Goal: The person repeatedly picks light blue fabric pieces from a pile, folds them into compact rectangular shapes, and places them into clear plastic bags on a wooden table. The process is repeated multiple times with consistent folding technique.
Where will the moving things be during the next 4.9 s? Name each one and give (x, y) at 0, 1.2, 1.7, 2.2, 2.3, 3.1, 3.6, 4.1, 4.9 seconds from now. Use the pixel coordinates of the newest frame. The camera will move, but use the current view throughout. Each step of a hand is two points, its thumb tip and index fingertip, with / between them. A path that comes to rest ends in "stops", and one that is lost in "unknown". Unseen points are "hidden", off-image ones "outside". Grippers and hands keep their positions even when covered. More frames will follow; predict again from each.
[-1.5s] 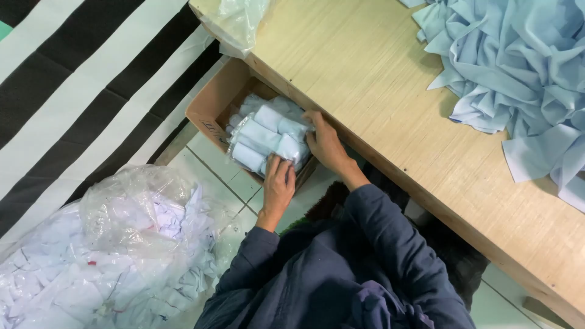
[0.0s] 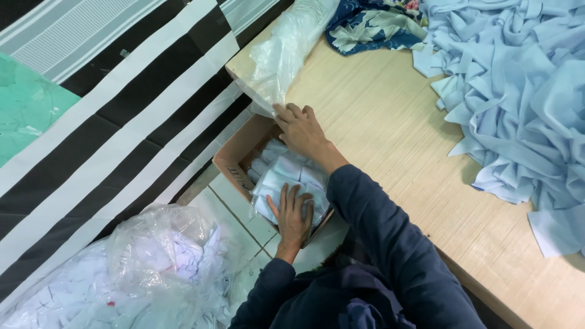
plastic packet of folded blue fabric: (289, 189) (330, 198) (330, 198) (330, 198) (330, 198) (330, 198) (330, 198) hidden hidden
empty clear plastic bag: hidden (453, 149) (474, 174) (501, 182) (500, 180) (425, 157) (428, 149) stops
bundle of clear plastic bags: (285, 53) (309, 44) (306, 51) stops
pile of light blue fabric pieces: (512, 101) (512, 101) (512, 101) (512, 101) (512, 101) (512, 101) outside outside outside
left hand: (311, 200)/(310, 196) (364, 104)/(364, 86) (460, 181)/(465, 153) (471, 168)/(470, 162) (470, 167)/(471, 161) (367, 123)/(368, 120) (410, 115)/(407, 93) outside outside
right hand: (282, 136)/(278, 121) (489, 180)/(483, 174) (524, 169)/(514, 162) (539, 165)/(540, 152) (539, 174)/(538, 154) (488, 182)/(501, 155) outside outside outside

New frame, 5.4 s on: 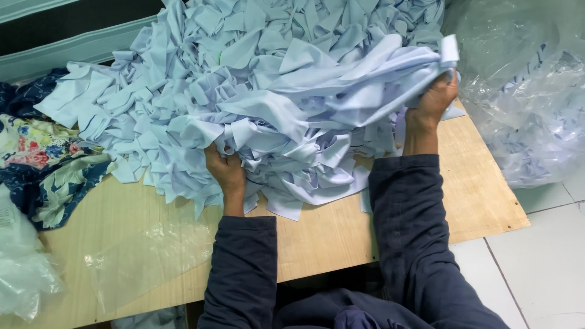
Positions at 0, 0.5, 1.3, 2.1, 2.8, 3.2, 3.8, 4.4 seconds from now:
pile of light blue fabric pieces: (265, 105) (258, 102) (259, 104) (254, 110) (254, 106) (253, 106) (255, 103) (256, 102)
left hand: (228, 148)/(216, 131) (228, 146)/(217, 129) (233, 151)/(222, 134) (232, 150)/(221, 131) (228, 149)/(224, 133) (230, 148)/(226, 134) (231, 142)/(234, 141) (233, 143)/(231, 143)
right hand: (446, 61)/(437, 54) (366, 77)/(357, 54) (327, 100)/(324, 79) (460, 56)/(463, 42) (324, 104)/(316, 85) (340, 77)/(345, 52) (331, 84)/(333, 74) (319, 82)/(335, 91)

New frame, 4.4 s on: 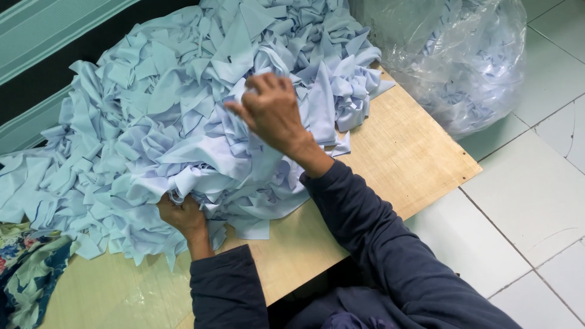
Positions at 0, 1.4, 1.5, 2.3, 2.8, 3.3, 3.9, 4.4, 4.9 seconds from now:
pile of light blue fabric pieces: (201, 133) (213, 130) (213, 131) (205, 138) (201, 143) (193, 140) (186, 151) (183, 156) (185, 157)
long light blue fabric strip: hidden hidden hidden hidden (337, 56) (420, 158) (261, 260) (315, 217) (297, 255)
right hand: (228, 105)/(250, 107) (223, 134)/(218, 135) (214, 147)/(206, 148) (287, 105)/(290, 93) (364, 27)/(346, 41) (489, 107)/(454, 119) (281, 239)/(257, 236) (346, 201)/(344, 186) (322, 169)/(322, 144)

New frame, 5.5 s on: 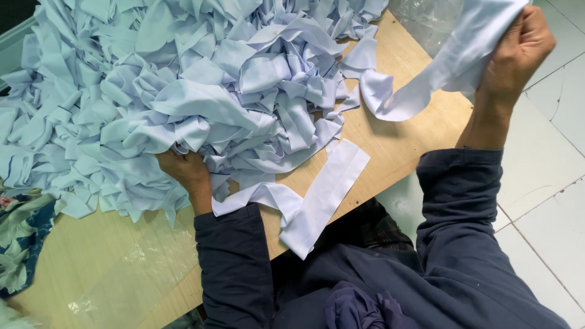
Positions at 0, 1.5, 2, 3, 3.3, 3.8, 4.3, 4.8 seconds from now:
pile of light blue fabric pieces: (192, 91) (212, 148) stops
long light blue fabric strip: (309, 206) (310, 214) (273, 267) (275, 247) (267, 254) (268, 248) (271, 255) (278, 259)
curved light blue fabric piece: (448, 64) (425, 132) (364, 197) (317, 224) (335, 215) (327, 178) (321, 178) (330, 182)
left hand: (182, 147)/(166, 129) (296, 229)/(293, 223) (261, 256)/(265, 246) (253, 217)/(247, 218) (226, 234)/(224, 236) (220, 234)/(219, 241) (252, 247)/(249, 240) (262, 256)/(257, 242)
right hand: (519, 4)/(501, 29) (372, 130)/(375, 129) (277, 234)/(265, 225) (353, 227)/(350, 221) (407, 189)/(401, 189) (390, 115)/(393, 113) (400, 133)/(410, 130) (411, 108)/(413, 105)

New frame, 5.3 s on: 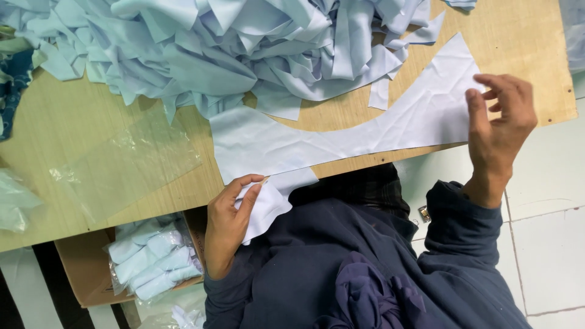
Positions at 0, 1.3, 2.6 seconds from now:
long light blue fabric strip: (270, 199) (375, 111) (371, 116)
left hand: (257, 187)/(263, 180) (259, 164)/(260, 154) (233, 124)/(228, 108)
right hand: (471, 87)/(477, 79) (510, 79)/(504, 72) (522, 76)/(533, 51)

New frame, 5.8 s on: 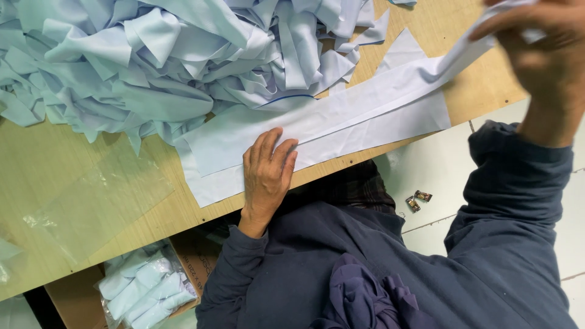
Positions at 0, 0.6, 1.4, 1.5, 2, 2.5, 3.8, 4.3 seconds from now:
long light blue fabric strip: (356, 105) (322, 116) (360, 95) (361, 93) (358, 97) (359, 101) (349, 98) (349, 97)
left hand: (293, 152)/(293, 141) (291, 153)/(291, 142) (338, 88)/(330, 90) (331, 86)/(324, 91) (316, 105)/(322, 88) (304, 108)/(317, 103) (300, 106)/(302, 115) (301, 106)/(303, 113)
right hand: (492, 25)/(477, 26) (366, 91)/(366, 74) (438, 56)/(440, 52) (445, 68)/(447, 65) (447, 56)/(444, 49) (446, 71)/(442, 69) (437, 60)/(441, 57) (441, 53)/(431, 45)

